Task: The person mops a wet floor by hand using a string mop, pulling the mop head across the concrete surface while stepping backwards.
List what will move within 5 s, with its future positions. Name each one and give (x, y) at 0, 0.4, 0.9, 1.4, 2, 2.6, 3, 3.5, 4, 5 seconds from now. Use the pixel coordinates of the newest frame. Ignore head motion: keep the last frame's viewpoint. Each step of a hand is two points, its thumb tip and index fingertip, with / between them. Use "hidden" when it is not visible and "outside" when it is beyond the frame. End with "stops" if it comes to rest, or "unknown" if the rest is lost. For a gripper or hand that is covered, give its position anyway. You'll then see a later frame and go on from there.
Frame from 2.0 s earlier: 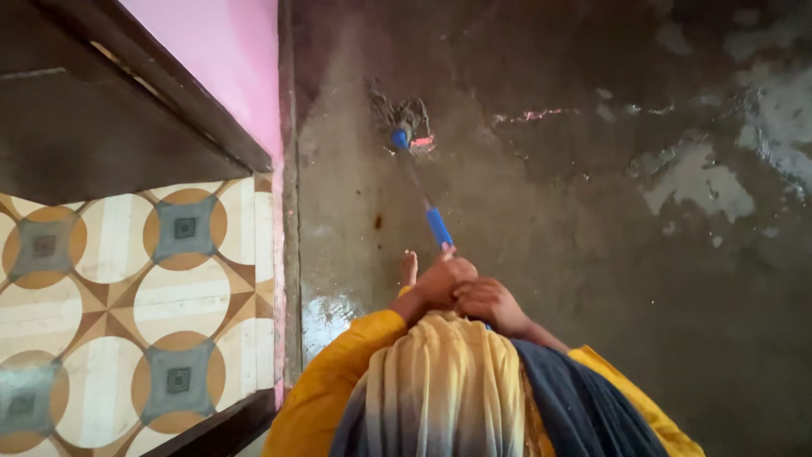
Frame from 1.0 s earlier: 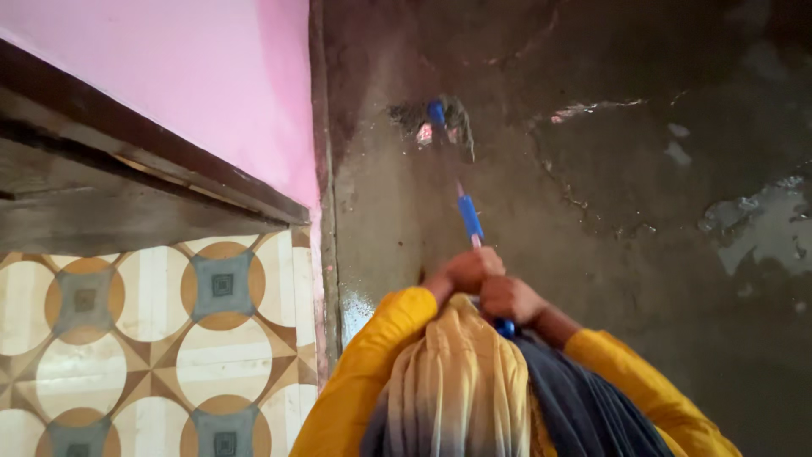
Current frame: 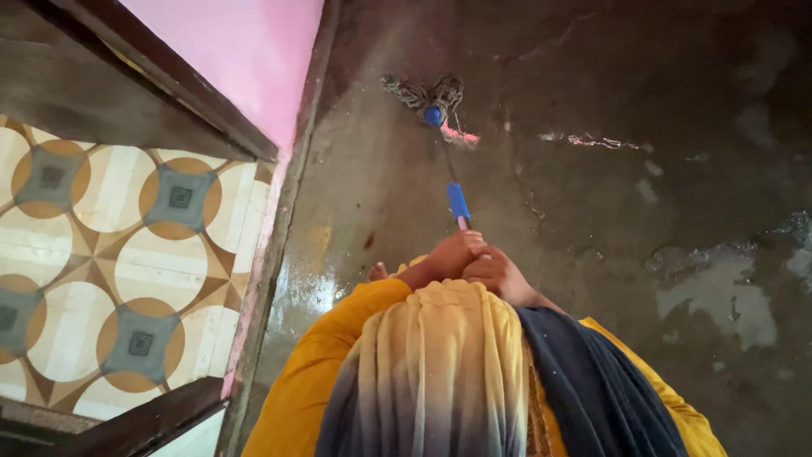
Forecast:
string mop with blue and silver handle: (453, 183) (447, 145) (425, 65) (424, 30) (474, 83) (464, 28) outside outside (450, 10) outside
left hand: (480, 270)/(479, 262) (475, 232)/(479, 227) (447, 158)/(447, 157) (435, 118)/(435, 113) (502, 171)/(502, 163) (494, 127)/(494, 121) (465, 50)/(466, 46) (459, 71)/(461, 67) (463, 100)/(469, 91) outside
right hand: (468, 293)/(471, 288) (460, 254)/(463, 249) (425, 158)/(422, 151) (416, 116)/(421, 110) (494, 177)/(494, 169) (483, 112)/(481, 100) (446, 25)/(461, 22) (444, 64)/(445, 56) (449, 111)/(448, 102) outside

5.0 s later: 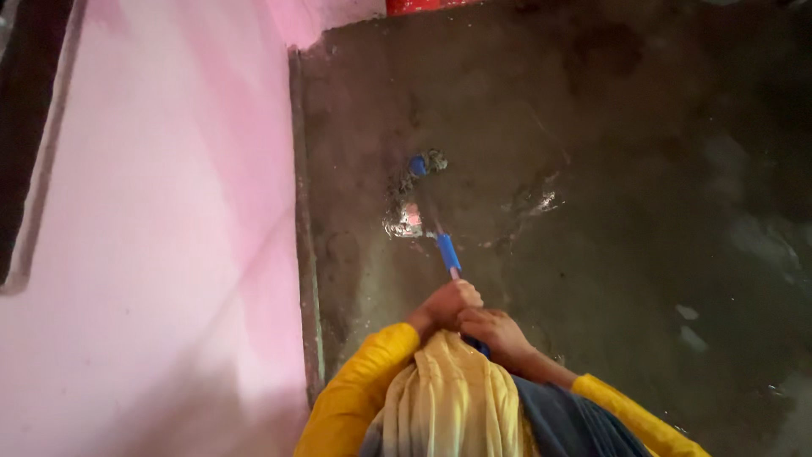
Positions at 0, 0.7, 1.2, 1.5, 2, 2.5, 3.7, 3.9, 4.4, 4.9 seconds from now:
string mop with blue and silver handle: (443, 234) (473, 250) (522, 306) (512, 277) (465, 164) (467, 137) (514, 114) (495, 91) (484, 63) (539, 68)
left hand: (475, 320)/(470, 312) (506, 330)/(504, 323) (561, 395)/(552, 383) (550, 373)/(542, 362) (493, 244)/(488, 237) (490, 208)/(490, 202) (567, 181)/(561, 177) (543, 157)/(536, 153) (523, 129)/(518, 126) (570, 132)/(566, 124)
right hand: (466, 344)/(468, 336) (503, 366)/(500, 352) (570, 427)/(555, 415) (552, 398)/(541, 387) (490, 258)/(488, 251) (489, 222)/(484, 214) (573, 193)/(571, 189) (550, 167)/(549, 163) (528, 127)/(529, 125) (620, 114)/(608, 114)

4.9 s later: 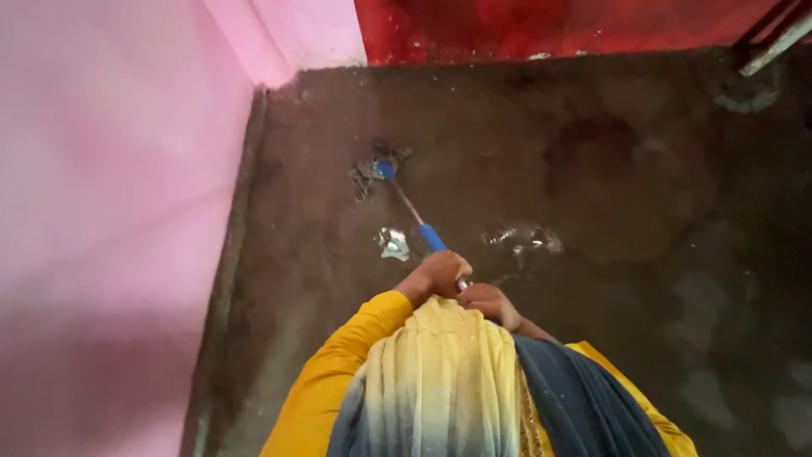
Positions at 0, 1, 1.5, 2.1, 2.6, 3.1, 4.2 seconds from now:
string mop with blue and silver handle: (424, 226) (400, 166) (394, 126) (473, 138) (458, 123) (424, 42) (448, 81)
left hand: (461, 292)/(458, 281) (448, 235)/(445, 225) (437, 189)/(435, 183) (542, 181)/(533, 176) (531, 163)/(523, 159) (473, 62)/(463, 57) (449, 94)/(441, 95)
right hand: (471, 330)/(468, 317) (457, 252)/(452, 241) (444, 189)/(442, 182) (576, 169)/(577, 167) (570, 137)/(564, 135) outside (529, 10)/(529, 7)

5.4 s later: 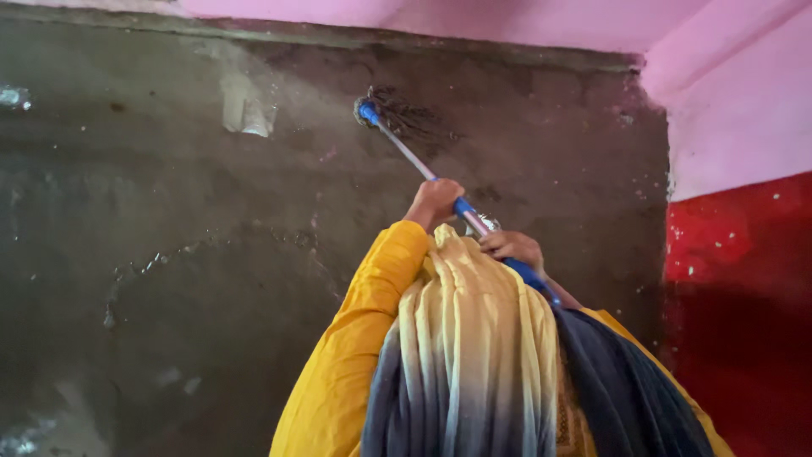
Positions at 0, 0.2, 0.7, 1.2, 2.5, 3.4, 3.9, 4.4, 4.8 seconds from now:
string mop with blue and silver handle: (431, 179) (443, 202) (461, 274) (430, 237) (483, 180) (346, 120) (303, 92) (410, 27) (392, 51)
left hand: (454, 203)/(452, 203) (464, 219)/(461, 215) (493, 280)/(483, 273) (496, 278)/(498, 261) (537, 187)/(528, 169) (445, 137)/(439, 132) (390, 112)/(387, 111) (485, 22)/(479, 13) (484, 35)/(478, 29)
right hand: (498, 265)/(494, 256) (519, 285)/(512, 276) (571, 361)/(563, 349) (533, 317)/(526, 309) (631, 210)/(620, 197) (467, 135)/(468, 125) (421, 113)/(413, 109) (531, 4)/(523, 0) (516, 19)/(509, 23)

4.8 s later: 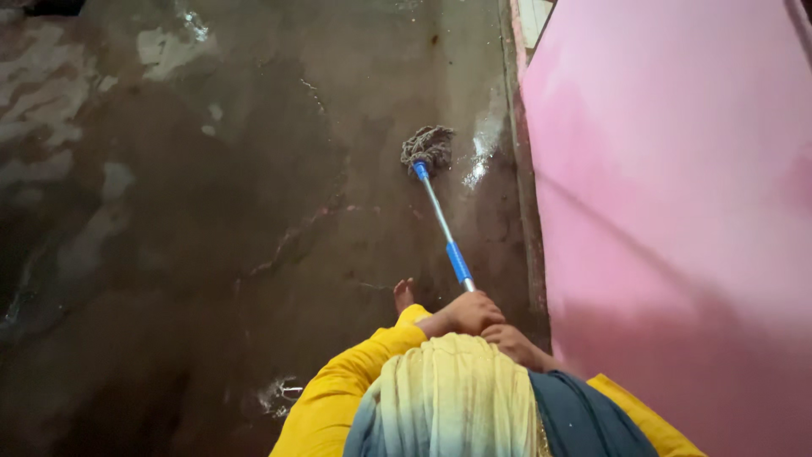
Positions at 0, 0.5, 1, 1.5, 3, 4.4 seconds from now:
string mop with blue and silver handle: (450, 242) (436, 158) (422, 98) (465, 131) (418, 59) (436, 56)
left hand: (490, 334)/(496, 326) (475, 247)/(476, 240) (446, 177)/(450, 173) (513, 192)/(508, 194) (446, 133)/(449, 128) (479, 133)/(482, 121)
right hand: (489, 361)/(489, 355) (468, 256)/(468, 252) (441, 187)/(434, 178) (507, 218)/(505, 213) (443, 146)/(434, 137) (472, 110)/(473, 106)

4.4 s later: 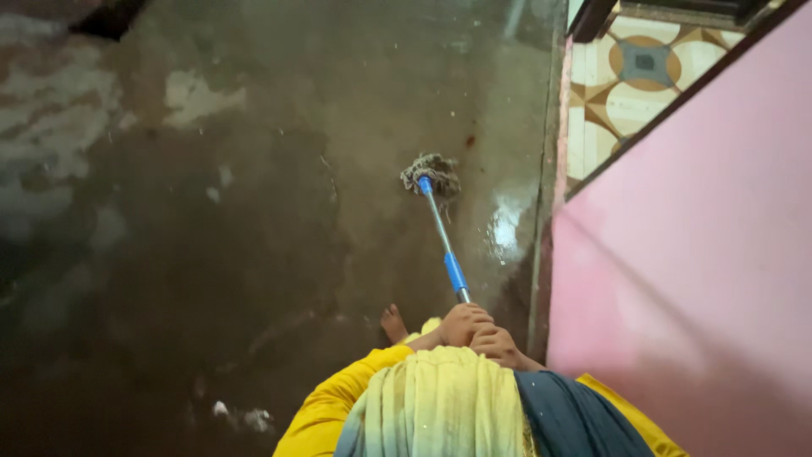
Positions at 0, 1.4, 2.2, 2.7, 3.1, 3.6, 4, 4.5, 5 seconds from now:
string mop with blue and silver handle: (449, 254) (423, 293) (417, 192) (418, 131) (445, 166) (464, 205) (458, 192) (438, 102) (440, 104)
left hand: (483, 345)/(490, 332) (452, 385)/(466, 377) (438, 284)/(445, 280) (427, 208)/(433, 203) (463, 242)/(470, 235) (481, 282)/(490, 273) (471, 278)/(478, 266) (450, 181)/(455, 174) (443, 177)/(444, 175)
right hand: (473, 365)/(476, 358) (424, 418)/(433, 414) (415, 294)/(415, 286) (411, 212)/(413, 209) (456, 255)/(456, 255) (474, 298)/(475, 292) (462, 281)/(460, 276) (430, 173)/(437, 171) (433, 189)/(426, 182)

